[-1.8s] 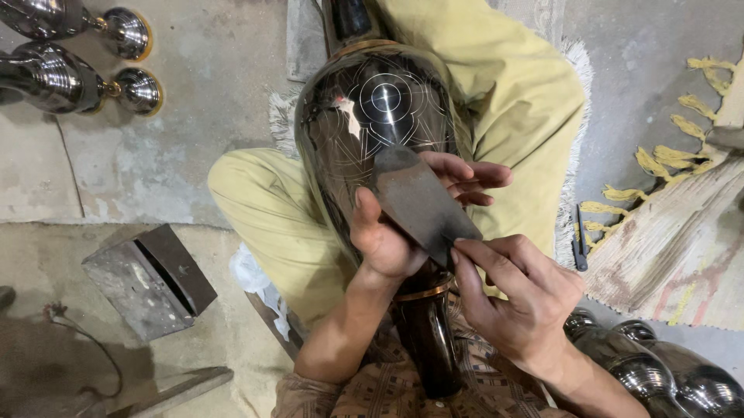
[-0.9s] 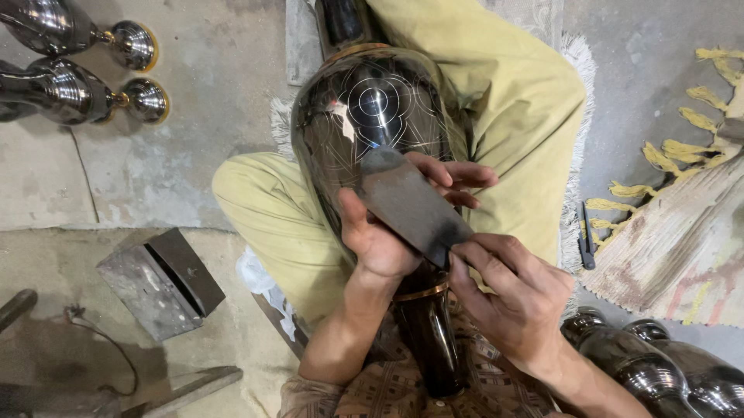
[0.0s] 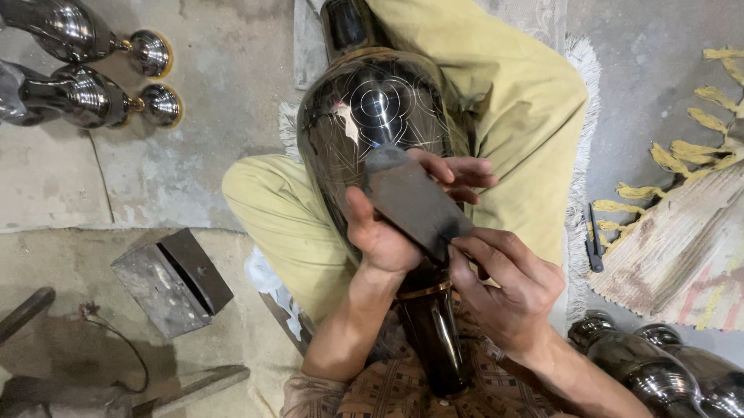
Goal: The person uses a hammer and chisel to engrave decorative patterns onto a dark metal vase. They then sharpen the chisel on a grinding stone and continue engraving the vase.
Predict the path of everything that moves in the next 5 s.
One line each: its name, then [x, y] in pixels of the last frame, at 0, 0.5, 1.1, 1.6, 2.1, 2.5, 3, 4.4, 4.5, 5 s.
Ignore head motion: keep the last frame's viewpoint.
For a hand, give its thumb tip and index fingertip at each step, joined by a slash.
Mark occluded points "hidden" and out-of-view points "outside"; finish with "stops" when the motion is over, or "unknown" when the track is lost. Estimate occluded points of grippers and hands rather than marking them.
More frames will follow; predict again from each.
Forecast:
small metal chisel: [450, 250] [449, 245] [443, 235] [437, 223] [445, 241] [446, 237] [446, 238] [442, 241] [437, 217] [429, 204]
left hand: [340, 197]/[444, 189] [345, 196]/[446, 190] [351, 191]/[447, 190] [353, 186]/[448, 189] [355, 184]/[451, 183] [357, 182]/[454, 187] [357, 186]/[448, 194] [361, 190]/[444, 193] stops
right hand: [453, 246]/[458, 234] [456, 248]/[462, 237] [448, 236]/[454, 223] [442, 231]/[448, 221] [438, 229]/[443, 217] [444, 231]/[450, 219] [448, 241]/[454, 230] [440, 233]/[446, 223] [438, 223]/[445, 213] [435, 209]/[440, 201]

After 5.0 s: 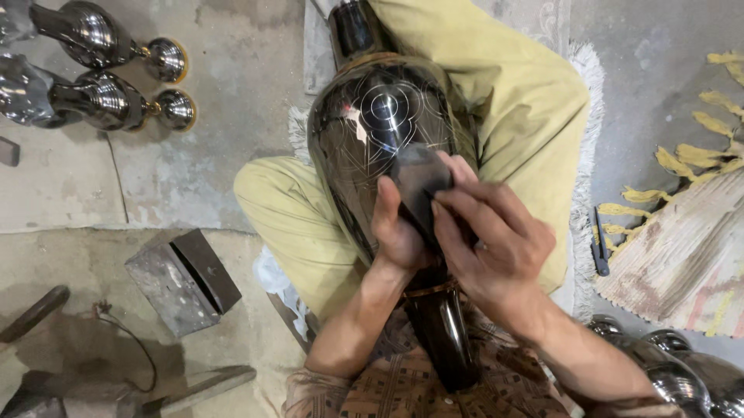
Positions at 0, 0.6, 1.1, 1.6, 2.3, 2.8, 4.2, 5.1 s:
flat dark grey sharpening stone: [421, 189] [697, 191] [696, 161] [709, 162] [732, 162] stops
small metal chisel: [437, 202] [540, 247] [644, 199] [639, 205] [625, 215] [615, 235] [613, 225] [607, 227]
large engraved dark metal vase: [388, 154] [388, 154] [388, 154] [388, 154] [388, 154] [388, 154] [387, 143] [349, 155]
left hand: [374, 186]/[458, 188] [423, 201]/[530, 204] [537, 231]/[530, 179] [514, 230]/[531, 197] [441, 249]/[445, 200] [555, 230]/[566, 201] [439, 182]/[437, 145] [397, 195]/[383, 165]
right hand: [443, 207]/[448, 199] [465, 278]/[558, 184] [606, 188]/[687, 171] [610, 196]/[648, 185] [621, 208]/[629, 200] [632, 246]/[624, 234] [613, 213]/[618, 210] [612, 207]/[618, 204]

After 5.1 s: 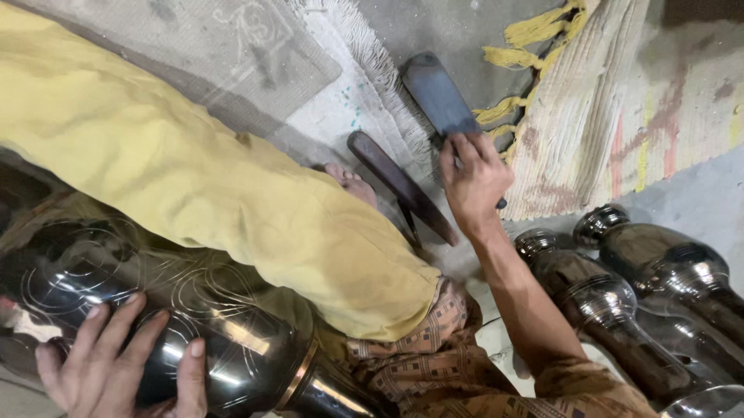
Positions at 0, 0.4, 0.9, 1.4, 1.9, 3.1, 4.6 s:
small metal chisel: [456, 154] [456, 146] [439, 105] [440, 119] [446, 129] [466, 146] [450, 134]
left hand: [194, 339]/[160, 322] [202, 331]/[167, 308] [203, 329]/[165, 302] [201, 334]/[163, 303] [204, 331]/[167, 302] [204, 334]/[167, 308] [202, 315]/[166, 288]
right hand: [448, 130]/[450, 123] [444, 120]/[446, 112] [433, 102]/[436, 96] [435, 109]/[435, 103] [438, 115]/[440, 110] [441, 132]/[457, 114] [445, 121]/[448, 114]

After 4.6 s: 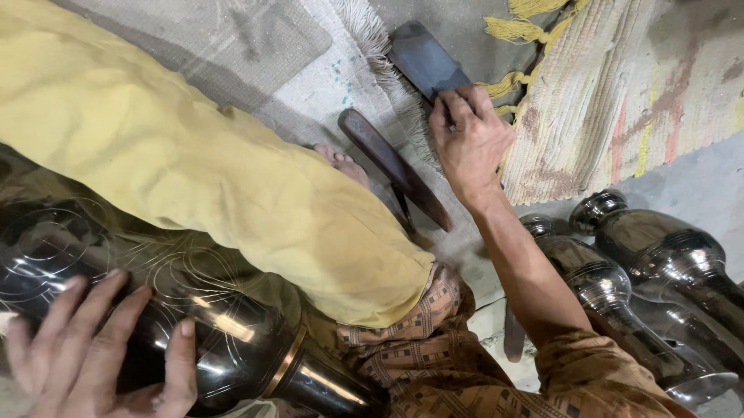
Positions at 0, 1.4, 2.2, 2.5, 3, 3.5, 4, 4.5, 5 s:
flat dark grey sharpening stone: [429, 67] [444, 52] [437, 46] [435, 40] [434, 46] [441, 56] [441, 54] [436, 47] [442, 61]
small metal chisel: [446, 114] [453, 102] [448, 87] [447, 69] [447, 80] [453, 103] [449, 92] [446, 73] [450, 99]
large engraved dark metal vase: [128, 302] [117, 289] stops
left hand: [187, 312]/[147, 285] [401, 48]/[417, 21] [409, 38]/[426, 1] [409, 48]/[423, 7] [411, 46]/[423, 12] [411, 43]/[426, 5] [412, 49]/[425, 17] [412, 56]/[426, 27] [416, 57]/[427, 25]
right hand: [441, 100]/[444, 93] [447, 91]/[451, 84] [444, 73]/[448, 66] [442, 68]/[447, 59] [440, 68]/[442, 65] [442, 71]/[445, 64] [441, 78]/[444, 74] [442, 73]/[446, 66] [441, 83]/[443, 83]

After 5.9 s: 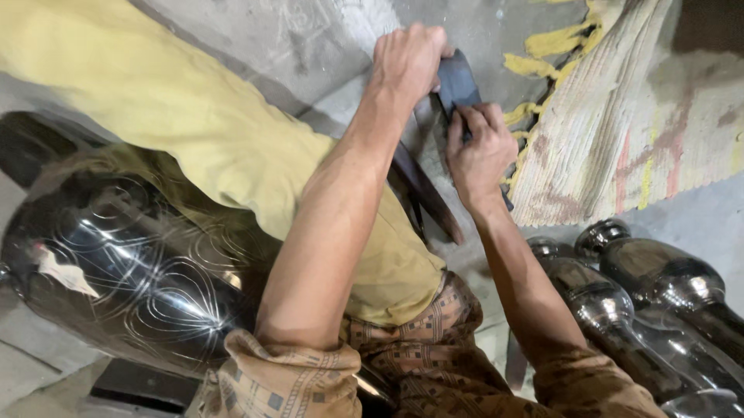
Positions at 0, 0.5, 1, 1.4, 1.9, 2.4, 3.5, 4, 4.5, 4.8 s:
flat dark grey sharpening stone: [458, 86] [455, 79] [457, 84] [457, 84] [459, 83] [453, 68] [461, 74] [452, 70] [453, 76] [451, 69]
small metal chisel: [465, 129] [463, 119] [466, 130] [466, 129] [465, 121] [461, 93] [465, 114] [457, 96] [459, 109] [456, 96]
left hand: [434, 74]/[444, 46] [432, 70]/[443, 43] [434, 66]/[443, 45] [432, 68]/[442, 44] [434, 61]/[444, 45] [434, 61]/[445, 47] [440, 51]/[446, 37] [440, 60]/[438, 49] [430, 64]/[445, 49] [433, 59]/[443, 52]
right hand: [457, 107]/[458, 102] [459, 115]/[463, 109] [456, 103]/[458, 98] [458, 99]/[459, 96] [457, 104]/[458, 100] [457, 92]/[460, 87] [457, 98]/[457, 95] stops

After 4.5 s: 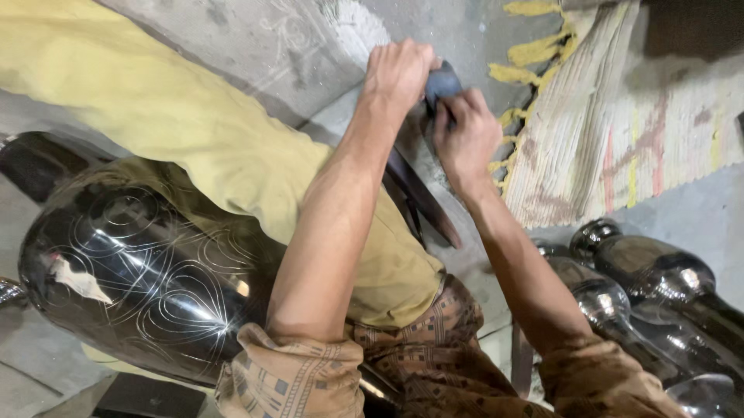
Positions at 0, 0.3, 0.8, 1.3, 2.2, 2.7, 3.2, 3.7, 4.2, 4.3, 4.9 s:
flat dark grey sharpening stone: [443, 86] [441, 79] [444, 87] [449, 92] [445, 81] [453, 105] [438, 128] stops
small metal chisel: [450, 117] [447, 105] [449, 118] [457, 132] [450, 112] [467, 119] [464, 180] [460, 191] [457, 196] [456, 194] [468, 172]
left hand: [421, 74]/[435, 60] [423, 70]/[432, 63] [428, 63]/[434, 63] [433, 60]/[434, 61] [429, 58]/[434, 58] [428, 94]/[436, 84] [451, 175]/[452, 161] [449, 195]/[449, 185] [422, 191]/[448, 192] [421, 191]/[447, 191] [393, 137]/[410, 127]
right hand: [445, 105]/[445, 101] [445, 107]/[445, 103] [443, 106]/[443, 104] [444, 108]/[443, 103] [447, 104]/[447, 100] [473, 127]/[472, 110] [476, 174]/[469, 163] [478, 195]/[469, 182] [475, 199]/[466, 186] [473, 200]/[465, 183] [460, 173]/[461, 150]

